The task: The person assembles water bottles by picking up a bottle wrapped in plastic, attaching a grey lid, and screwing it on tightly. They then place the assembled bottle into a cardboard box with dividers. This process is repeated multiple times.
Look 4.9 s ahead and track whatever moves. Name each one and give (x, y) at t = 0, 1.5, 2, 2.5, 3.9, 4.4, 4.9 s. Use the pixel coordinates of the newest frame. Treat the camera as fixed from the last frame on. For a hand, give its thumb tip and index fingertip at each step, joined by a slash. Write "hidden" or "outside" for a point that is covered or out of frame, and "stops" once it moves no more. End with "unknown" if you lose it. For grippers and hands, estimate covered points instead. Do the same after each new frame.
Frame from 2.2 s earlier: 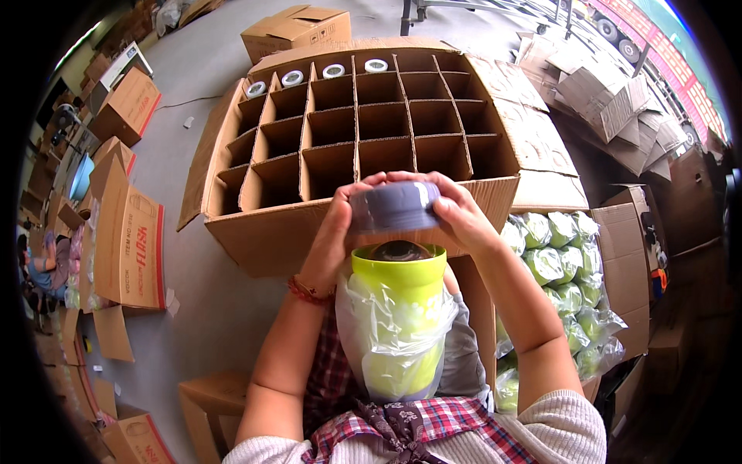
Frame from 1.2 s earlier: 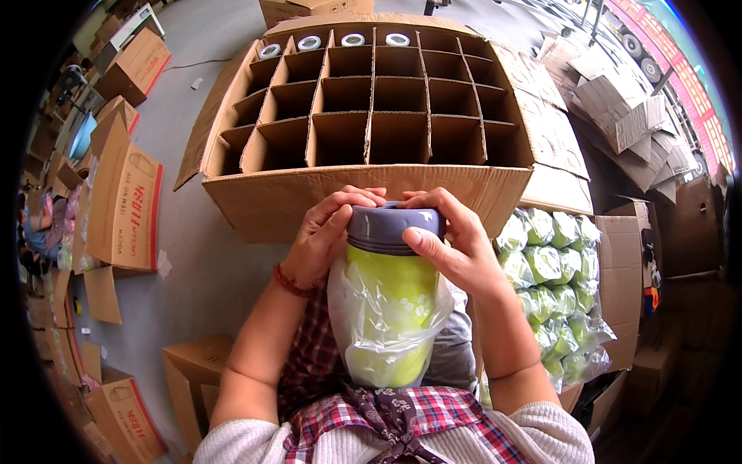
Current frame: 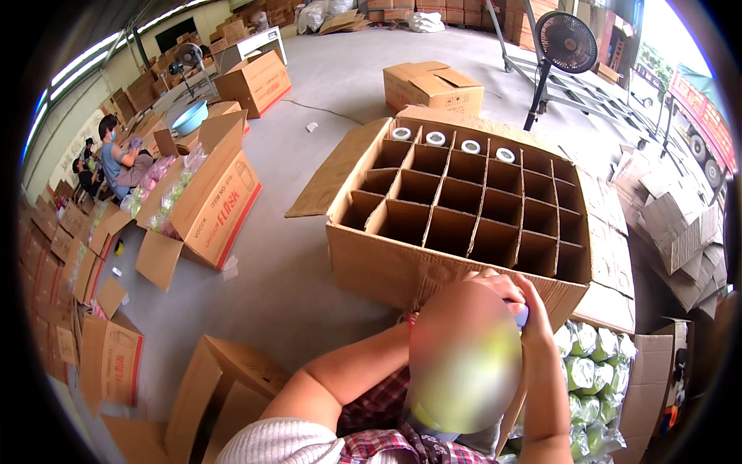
green flask body in plastic bag: (464, 377) (459, 379) (462, 377) (468, 369) (479, 361) (477, 357) (457, 356)
grey screw-on lid: (517, 314) (516, 312) (515, 314) (508, 313) (498, 310) (493, 306) (477, 303)
left hand: (508, 307)/(509, 298) (525, 308)/(523, 299) (523, 313)/(518, 297) (502, 307)/(505, 298) (513, 311)/(508, 296) (500, 306)/(494, 294) (443, 274)/(456, 284)
right hand: (518, 278)/(498, 280) (527, 275)/(492, 268) (517, 273)/(483, 280) (527, 273)/(497, 284) (499, 264)/(466, 272) (509, 264)/(479, 267) (533, 293)/(508, 295)

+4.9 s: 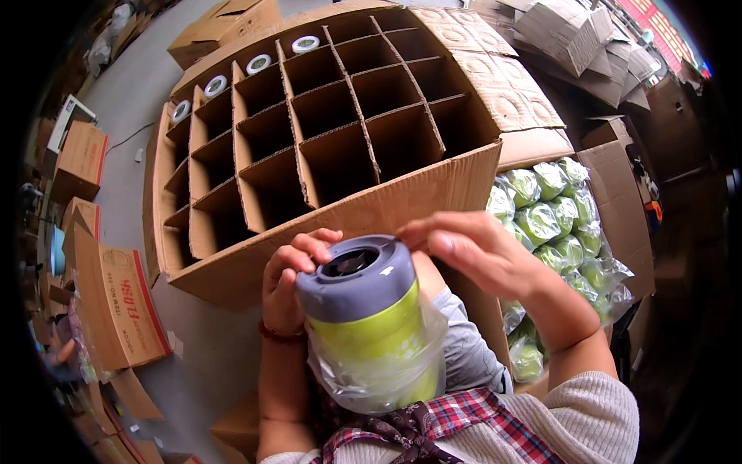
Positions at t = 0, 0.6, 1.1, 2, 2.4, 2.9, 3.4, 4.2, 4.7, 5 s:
green flask body in plastic bag: (377, 351) (342, 388) outside outside outside (356, 374) (585, 373) (555, 340) (564, 343) (564, 343)
grey screw-on lid: (356, 276) (372, 284) (476, 450) (449, 398) (353, 400) (234, 316) (470, 320) hidden hidden hidden
green flask body in plastic bag: hidden hidden hidden hidden hidden (514, 287) (514, 287) (514, 287) (494, 286) (514, 289)
left hand: (282, 279)/(314, 268) (325, 306)/(345, 293) (464, 438)/(439, 434) (459, 452)/(436, 425) (351, 432)/(337, 425) (224, 334)/(227, 325) (470, 288)/(463, 283) (469, 304)/(473, 294) (458, 307)/(463, 299) (400, 322)/(407, 316)
right hand: (426, 227)/(395, 232) (389, 244)/(362, 250) (519, 430)/(488, 449) (434, 359)/(454, 320) (371, 380)/(373, 349) (418, 353)/(393, 342) (566, 358)/(571, 331) (522, 335)/(519, 332) (486, 262)/(485, 260) (516, 262)/(516, 259)

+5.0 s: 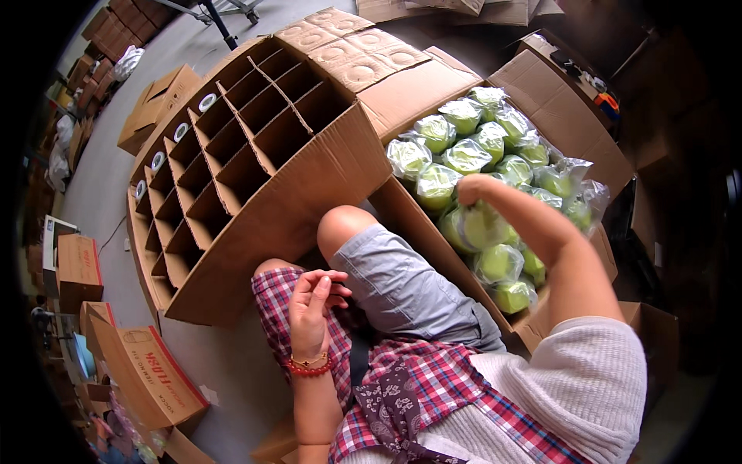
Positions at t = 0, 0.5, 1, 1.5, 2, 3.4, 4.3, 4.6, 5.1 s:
green flask body in plastic bag: (472, 226) (370, 277) (326, 331) (294, 317) (281, 295) (287, 311) (271, 260) (270, 260) (280, 276)
grey screw-on lid: hidden (231, 238) (264, 248) (269, 250) (262, 241) (255, 246) (196, 259) stops
silvery glass flask liner with white cap: (208, 103) (208, 103) (208, 103) (208, 103) (208, 103) (208, 103) (216, 103) (218, 100) (188, 87)
left hand: (321, 280)/(329, 274) (196, 293)/(213, 247) (260, 246)/(252, 233) (233, 281)/(245, 235) (282, 277)/(240, 226) (213, 276)/(229, 221) (211, 243)/(231, 233) (204, 244)/(223, 237) (207, 242)/(225, 237)
right hand: (464, 200)/(466, 199) (422, 219)/(406, 204) (263, 249)/(267, 233) (264, 201)/(279, 230) (247, 186)/(233, 218) (272, 192)/(249, 202) (212, 113)/(219, 101) (213, 116)/(218, 103) (177, 81)/(179, 68)

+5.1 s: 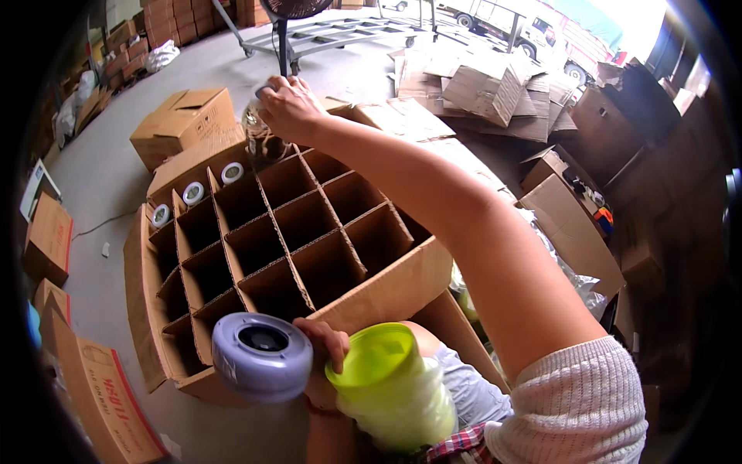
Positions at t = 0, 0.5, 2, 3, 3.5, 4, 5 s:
green flask body in plastic bag: (392, 386) (418, 414) (418, 414) (421, 415) (423, 425) (416, 427) (411, 424)
grey screw-on lid: (262, 354) (237, 296) (261, 294) (379, 342) (369, 358) stops
silvery glass flask liner with white cap: (264, 125) (309, 217) (377, 349) hidden hidden hidden hidden
left hand: (290, 337)/(317, 336) (262, 269)/(297, 244) (275, 321)/(273, 292) (330, 351)/(354, 333) (334, 355)/(345, 331) (314, 354)/(339, 345) (322, 365)/(338, 356)
right hand: (261, 113)/(265, 99) (340, 224)/(288, 204) (387, 332)/(357, 315) (415, 336)/(379, 318) (372, 364)/(365, 335) (365, 339)/(362, 303) (399, 347)/(389, 323)

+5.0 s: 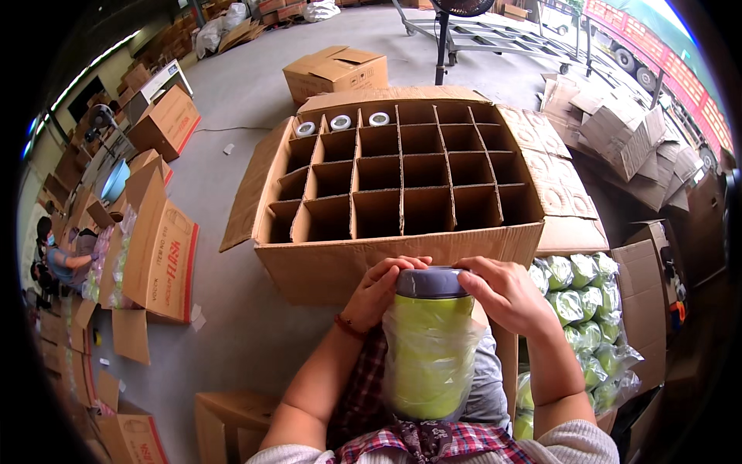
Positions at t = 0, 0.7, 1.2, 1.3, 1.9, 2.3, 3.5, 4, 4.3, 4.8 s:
green flask body in plastic bag: (430, 354) (445, 349) (439, 346) (446, 348) (447, 349) (434, 344) (446, 336) (450, 338) (435, 332) (448, 323)
grey screw-on lid: (432, 282) (458, 276) (446, 276) (464, 275) (465, 276) (441, 280) (458, 283) (462, 281) (440, 281) (453, 277)
left hand: (396, 268)/(412, 267) (445, 266)/(452, 262) (419, 268)/(434, 266) (472, 275)/(467, 262) (475, 271)/(469, 257) (404, 262)/(414, 272) (461, 284)/(455, 279) (478, 281)/(462, 265) (396, 277)/(419, 280) (463, 286)/(458, 272)
right hand: (462, 278)/(463, 268) (473, 226)/(444, 241) (475, 240)/(455, 251) (468, 224)/(434, 240) (464, 233)/(436, 245) (473, 269)/(462, 267) (459, 247)/(426, 258) (439, 228)/(402, 252) (464, 255)/(444, 265) (443, 233)/(412, 247)

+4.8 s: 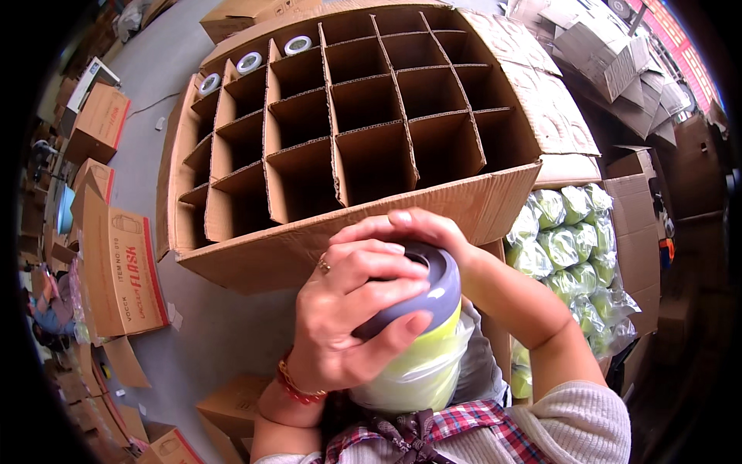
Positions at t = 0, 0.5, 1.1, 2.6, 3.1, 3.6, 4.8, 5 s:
green flask body in plastic bag: (415, 365) (422, 431) (454, 454) (516, 302) (504, 300) (504, 300) hidden hidden
grey screw-on lid: (415, 290) (436, 355) (480, 412) hidden hidden hidden hidden hidden
green flask body in plastic bag: hidden hidden hidden (560, 294) (560, 294) (532, 282) (408, 415) (411, 398)
grey screw-on lid: hidden hidden hidden hidden hidden hidden (414, 287) (387, 261)
left hand: (431, 321)/(421, 289) (417, 393)/(426, 358) (474, 445)/(465, 432) unknown
right hand: (391, 208)/(348, 236) (439, 343)/(424, 309) (456, 375)/(479, 347) (523, 324)/(522, 313) (559, 283)/(557, 283) (535, 269)/(535, 266) (429, 287)/(424, 257) (387, 270)/(417, 243)

